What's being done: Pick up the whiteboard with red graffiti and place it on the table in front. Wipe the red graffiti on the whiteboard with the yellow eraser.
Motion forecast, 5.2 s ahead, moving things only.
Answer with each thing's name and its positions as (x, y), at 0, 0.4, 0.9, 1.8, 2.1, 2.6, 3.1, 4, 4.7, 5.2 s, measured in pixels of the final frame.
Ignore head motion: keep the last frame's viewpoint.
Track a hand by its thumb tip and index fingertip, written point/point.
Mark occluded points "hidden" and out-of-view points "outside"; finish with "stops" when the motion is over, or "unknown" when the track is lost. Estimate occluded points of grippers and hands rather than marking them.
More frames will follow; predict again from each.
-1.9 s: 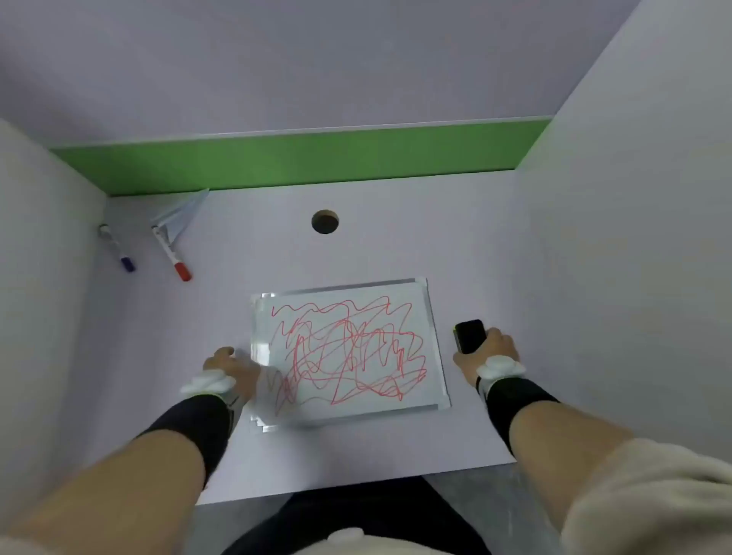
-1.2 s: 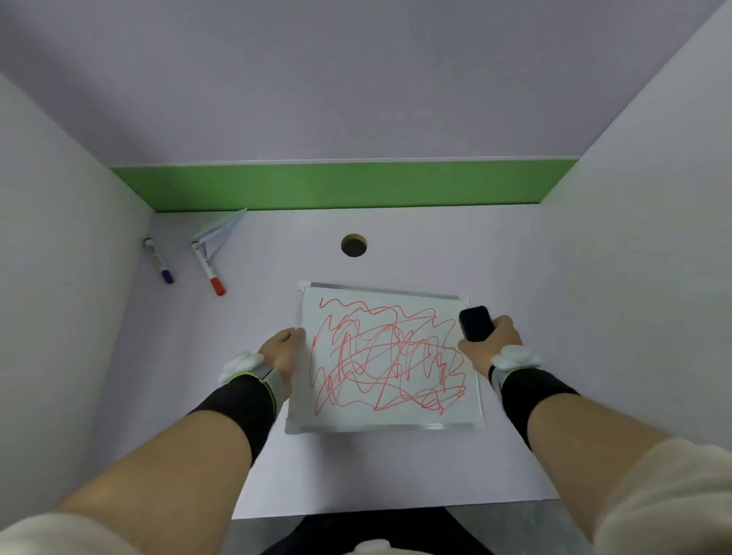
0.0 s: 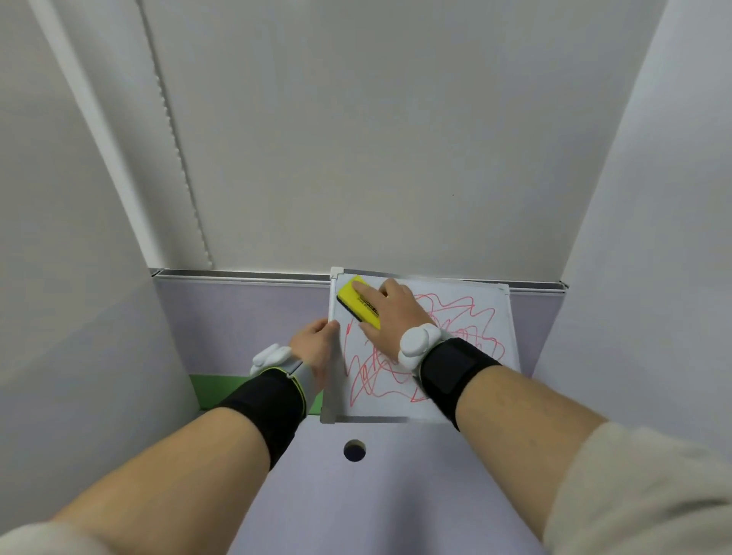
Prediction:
small framed whiteboard: (420, 348) (419, 338) (409, 335) (408, 322) (402, 320) (398, 318) (398, 315) (392, 311) (390, 309) (396, 305)
yellow eraser with black felt: (361, 303) (370, 296) (392, 291) (374, 300) (393, 296) (439, 278) (436, 291) (473, 280) (484, 286) (425, 291)
left hand: (335, 328)/(346, 328) (333, 314)/(342, 314) (325, 303)/(331, 300) (317, 299)/(318, 295) (311, 295)/(318, 295) (308, 295)/(316, 294) (310, 292)/(317, 292) (297, 291)/(303, 290) (295, 290)/(302, 291) (307, 290)/(311, 288)
right hand: (362, 318)/(359, 278) (366, 313)/(368, 270) (386, 306)/(394, 265) (371, 319)/(371, 273) (387, 314)/(394, 269) (429, 292)/(444, 254) (427, 307)/(439, 264) (461, 294)/(478, 257) (469, 300)/(489, 261) (419, 307)/(430, 265)

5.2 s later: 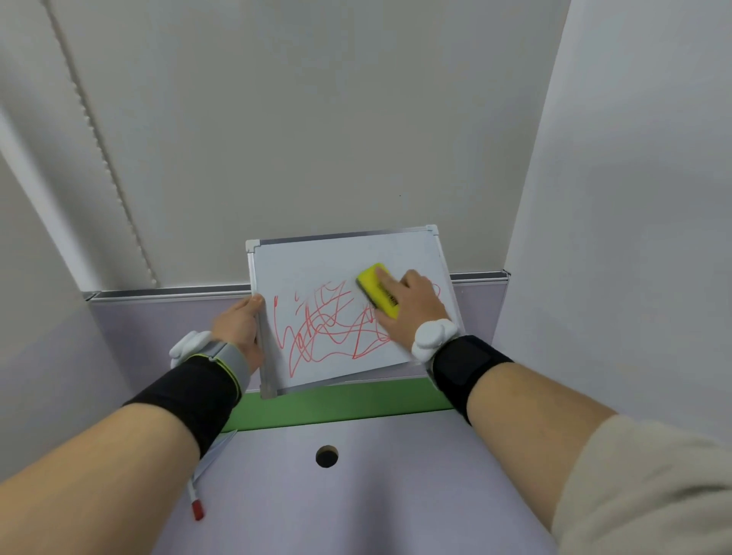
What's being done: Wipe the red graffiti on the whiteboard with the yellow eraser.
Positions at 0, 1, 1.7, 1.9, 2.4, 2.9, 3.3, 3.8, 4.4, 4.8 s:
small framed whiteboard: (353, 307) (373, 299) (368, 301) (360, 296) (361, 292) (351, 293) (351, 295) (343, 297) (336, 291) (332, 287)
yellow eraser with black felt: (380, 291) (306, 307) (331, 289) (314, 319) (311, 335) (333, 320) (349, 316) (362, 306) (424, 269) (418, 273)
left hand: (262, 300)/(266, 298) (279, 294)/(283, 293) (275, 294)/(279, 292) (269, 293)/(274, 290) (264, 288)/(269, 285) (255, 286)/(256, 283) (253, 289)/(257, 286) (247, 289)/(251, 288) (240, 284)/(245, 283) (236, 282)/(237, 280)
right hand: (375, 306)/(382, 265) (306, 328)/(301, 281) (324, 309)/(329, 264) (313, 337)/(309, 294) (315, 354)/(300, 311) (330, 339)/(327, 292) (346, 336)/(343, 290) (361, 322)/(358, 279) (413, 284)/(429, 247) (409, 289)/(423, 250)

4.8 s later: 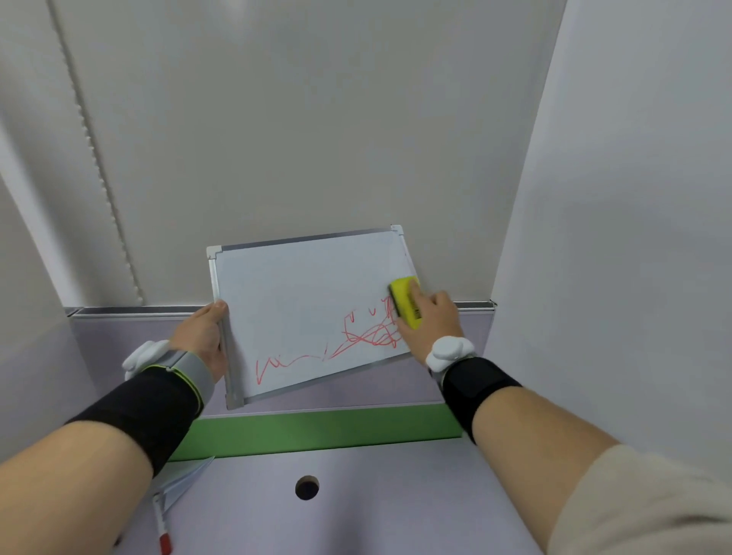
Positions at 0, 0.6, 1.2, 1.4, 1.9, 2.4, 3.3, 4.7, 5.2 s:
small framed whiteboard: (320, 312) (318, 311) (314, 309) (319, 310) (326, 309) (316, 306) (308, 307) (302, 273) (299, 264)
yellow eraser with black felt: (406, 302) (384, 322) (389, 310) (354, 325) (333, 333) (336, 336) (344, 340) (407, 296) (389, 309)
left hand: (224, 304)/(225, 302) (224, 302)/(227, 299) (222, 301)/(224, 299) (226, 299)/(228, 297) (233, 298)/(234, 295) (226, 297)/(226, 295) (217, 300)/(220, 297) (208, 265)/(214, 261) (203, 258)/(208, 248)
right hand: (397, 318)/(411, 280) (375, 339)/(385, 296) (381, 325)/(395, 284) (346, 342)/(355, 297) (332, 354)/(332, 307) (333, 358)/(334, 310) (341, 360)/(340, 314) (400, 311)/(410, 274) (381, 325)/(390, 283)

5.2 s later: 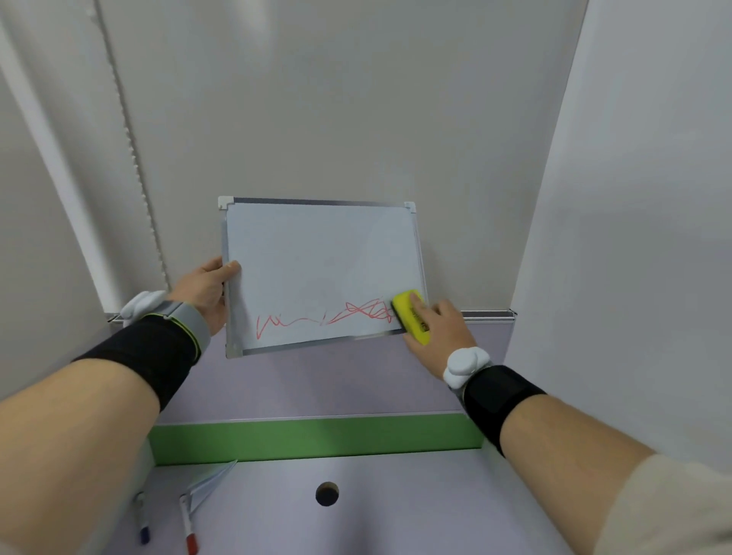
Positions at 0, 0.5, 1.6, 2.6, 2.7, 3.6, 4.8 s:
yellow eraser with black felt: (412, 317) (424, 312) (390, 330) (386, 324) (404, 314) (356, 338) (344, 343)
left hand: (237, 268)/(241, 258) (230, 266)/(237, 259) (228, 263)/(232, 257) (232, 271)/(238, 265) (232, 272)/(238, 266) (244, 275)/(249, 268) (246, 278)/(249, 272)
right hand: (404, 332)/(412, 292) (416, 327)/(428, 288) (387, 349)/(390, 305) (381, 341)/(387, 298) (395, 328)/(409, 287) (350, 359)/(354, 311) (340, 365)/(341, 317)

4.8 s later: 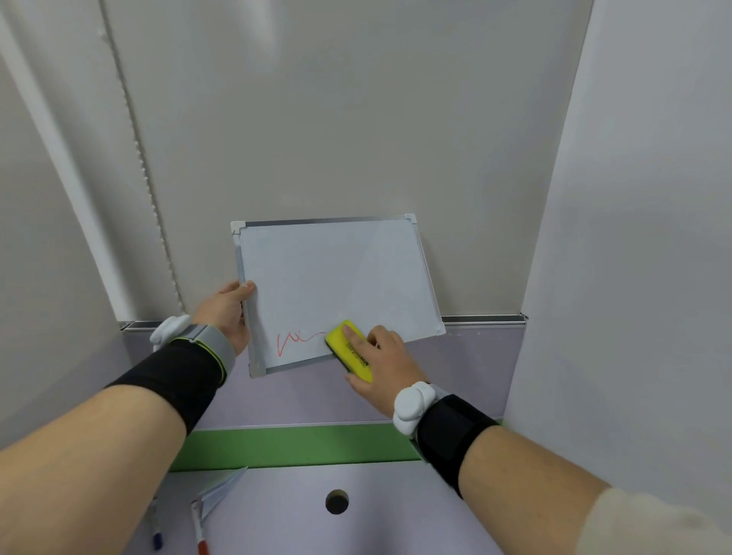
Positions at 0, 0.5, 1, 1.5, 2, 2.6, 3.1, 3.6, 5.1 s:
small framed whiteboard: (336, 292) (345, 290) (342, 283) (346, 284) (354, 288) (345, 285) (329, 289) (329, 287) (380, 322)
yellow eraser with black felt: (350, 350) (334, 353) (345, 332) (340, 333) (313, 356) (323, 351) (419, 326) (418, 337) (362, 279)
left hand: (252, 286)/(256, 280) (256, 285)/(261, 279) (257, 283)/(262, 276) (258, 281)/(262, 274) (267, 283)/(274, 276) (260, 285)/(265, 280) (245, 289)/(248, 284) (246, 286)/(251, 279) (291, 310)/(301, 302)
right hand: (346, 373)/(347, 324) (331, 376)/(327, 329) (339, 351)/(341, 304) (334, 353)/(334, 305) (316, 376)/(302, 330) (324, 372)/(315, 325) (412, 340)/(421, 301) (409, 353)/(420, 311) (359, 298)/(363, 255)

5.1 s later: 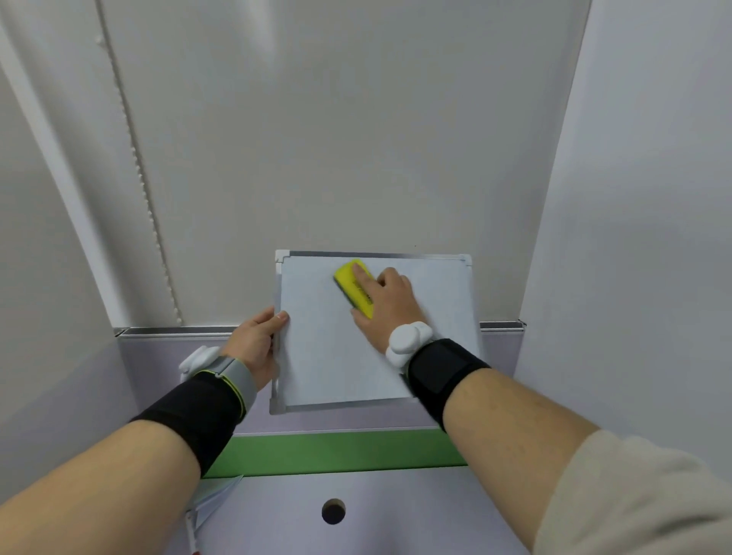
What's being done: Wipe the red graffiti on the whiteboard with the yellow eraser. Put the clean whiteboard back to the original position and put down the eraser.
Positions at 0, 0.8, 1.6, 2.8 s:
small framed whiteboard: (376, 330) (355, 403) outside outside
yellow eraser with black felt: (358, 287) (363, 396) (393, 492) (375, 554)
left hand: (286, 317)/(297, 309) (272, 392)/(280, 387) outside outside
right hand: (355, 306)/(359, 263) (367, 414)/(362, 371) (388, 507)/(397, 463) outside/(387, 525)

